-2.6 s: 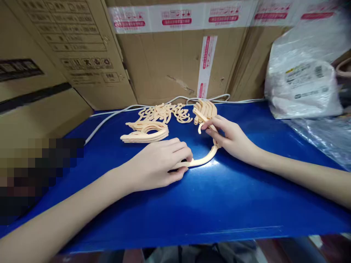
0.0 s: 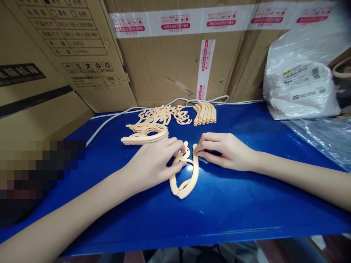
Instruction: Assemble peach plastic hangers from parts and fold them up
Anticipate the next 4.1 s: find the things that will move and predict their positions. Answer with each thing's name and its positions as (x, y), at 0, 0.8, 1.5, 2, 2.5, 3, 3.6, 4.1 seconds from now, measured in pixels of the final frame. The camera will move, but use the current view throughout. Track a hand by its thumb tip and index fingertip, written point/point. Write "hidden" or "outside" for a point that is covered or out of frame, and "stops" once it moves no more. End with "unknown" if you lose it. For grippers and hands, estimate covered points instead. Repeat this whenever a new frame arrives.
peach plastic folding hanger: (184, 171) (181, 165) (182, 164) (182, 165) (182, 165) (181, 166) (183, 169) (184, 169)
left hand: (186, 161)/(181, 157) (182, 153)/(182, 155) (183, 156)/(185, 157) (182, 160)/(185, 158) (179, 160)/(185, 157) (181, 156)/(186, 155) (179, 154)/(185, 154) (179, 153)/(184, 155)
right hand: (200, 154)/(195, 155) (199, 153)/(198, 155) (200, 152)/(196, 153) (198, 153)/(194, 152) (197, 153)/(194, 152) (198, 171)/(195, 162) (201, 178)/(215, 172) (186, 121)/(188, 122)

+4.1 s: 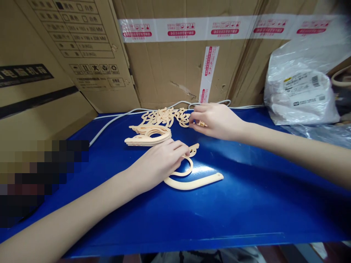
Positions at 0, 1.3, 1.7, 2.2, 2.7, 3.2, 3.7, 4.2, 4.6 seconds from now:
peach plastic folding hanger: (188, 171) (186, 171) (186, 170) (192, 174) (198, 173) (194, 161) (195, 157) (195, 156) (198, 155)
small peach plastic hook piece: hidden (169, 114) (187, 97) (224, 143) (224, 141) (217, 149) (211, 148) (211, 148) (215, 149)
left hand: (183, 155)/(188, 158) (182, 157)/(189, 156) (182, 157)/(188, 156) (197, 165)/(198, 162) (205, 188)/(205, 169) (196, 167)/(194, 169) (195, 163)/(192, 166) (194, 161)/(193, 163) (196, 162)/(204, 152)
right hand: (190, 124)/(192, 125) (169, 113)/(176, 110) (204, 92)/(200, 92) (214, 149)/(227, 147) (222, 143)/(209, 138) (211, 154)/(206, 147) (212, 150)/(209, 154) (212, 150)/(208, 155) (208, 156)/(206, 157)

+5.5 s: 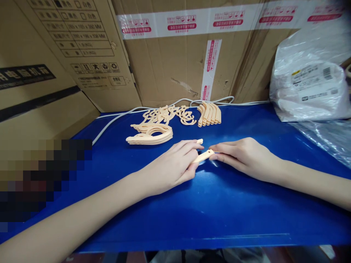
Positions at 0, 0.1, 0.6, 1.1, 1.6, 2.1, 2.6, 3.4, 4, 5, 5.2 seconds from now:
small peach plastic hook piece: (217, 152) (218, 152) (216, 154) (218, 155) (219, 156) (221, 157) (222, 158) (225, 159) (225, 160) stops
left hand: (198, 164)/(205, 159) (198, 164)/(204, 160) (199, 165)/(202, 162) (199, 165)/(203, 163) (200, 166)/(203, 165) (201, 166)/(204, 165) (201, 167)/(203, 168) (202, 167)/(203, 170) (201, 170)/(206, 169) stops
right hand: (214, 157)/(210, 158) (213, 158)/(211, 158) (215, 160)/(213, 155) (215, 158)/(218, 156) (214, 160)/(216, 156) (216, 160)/(212, 155) (215, 161)/(213, 154) (212, 163)/(220, 166) (213, 167)/(217, 170) (214, 165)/(218, 165) (214, 164)/(217, 162)

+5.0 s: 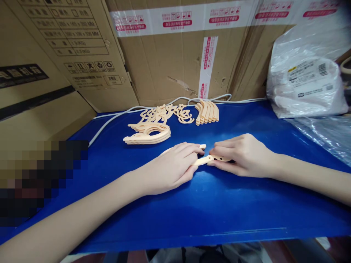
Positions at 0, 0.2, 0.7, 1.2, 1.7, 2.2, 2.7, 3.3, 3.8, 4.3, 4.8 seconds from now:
peach plastic folding hanger: (200, 161) (200, 161) (199, 161) (200, 160) (199, 176) (193, 168) (192, 164) (194, 169) (195, 165) (193, 163) (192, 163)
small peach plastic hook piece: (220, 158) (220, 159) (222, 159) (221, 160) (242, 175) (225, 164) (214, 166) (200, 169) (199, 166) hidden hidden
left hand: (199, 167)/(203, 165) (200, 167)/(203, 165) (199, 168)/(206, 166) (199, 166)/(202, 168) (199, 164)/(205, 166) (192, 159)/(198, 153) (192, 155)/(198, 150) (192, 155)/(197, 149) (194, 159)/(199, 153) (195, 160)/(200, 156) (183, 156)/(199, 157)
right hand: (212, 163)/(216, 162) (211, 162)/(214, 160) (209, 165)/(222, 168) (210, 162)/(213, 165) (221, 188)/(246, 179) (212, 173)/(215, 165) (209, 157)/(211, 145) (212, 181)/(200, 172) (213, 171)/(198, 166) (211, 163)/(199, 161) (211, 161)/(201, 161)

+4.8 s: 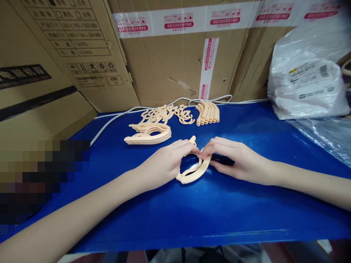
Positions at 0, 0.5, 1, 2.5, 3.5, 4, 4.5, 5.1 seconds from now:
peach plastic folding hanger: (192, 164) (194, 164) (197, 163) (207, 155) (211, 167) (208, 166) (201, 157) (202, 156)
left hand: (183, 156)/(200, 158) (185, 156)/(200, 157) (182, 157)/(200, 160) (200, 175)/(198, 162) (209, 193)/(205, 152) (210, 191)/(201, 146) (202, 178)/(202, 140) (203, 179)/(202, 140)
right hand: (212, 162)/(202, 161) (213, 158)/(202, 160) (212, 155)/(203, 152) (213, 147)/(199, 137) (211, 153)/(198, 145) (211, 155)/(205, 149) (209, 152)/(213, 160) (209, 150)/(214, 158)

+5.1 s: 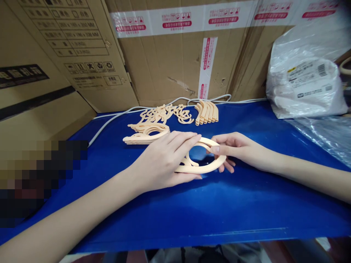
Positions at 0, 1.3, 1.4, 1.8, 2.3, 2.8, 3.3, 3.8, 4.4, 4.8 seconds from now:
peach plastic folding hanger: (200, 156) (149, 129) (149, 129) (149, 129) (150, 128) (151, 129) (147, 129) stops
left hand: (201, 178)/(200, 140) (150, 140)/(154, 118) (151, 140)/(153, 118) (152, 141)/(154, 119) (152, 141)/(154, 119) (154, 144)/(158, 119) (185, 161)/(191, 134) (191, 165)/(195, 148) stops
right hand: (208, 150)/(213, 158) (210, 159)/(202, 148) unknown

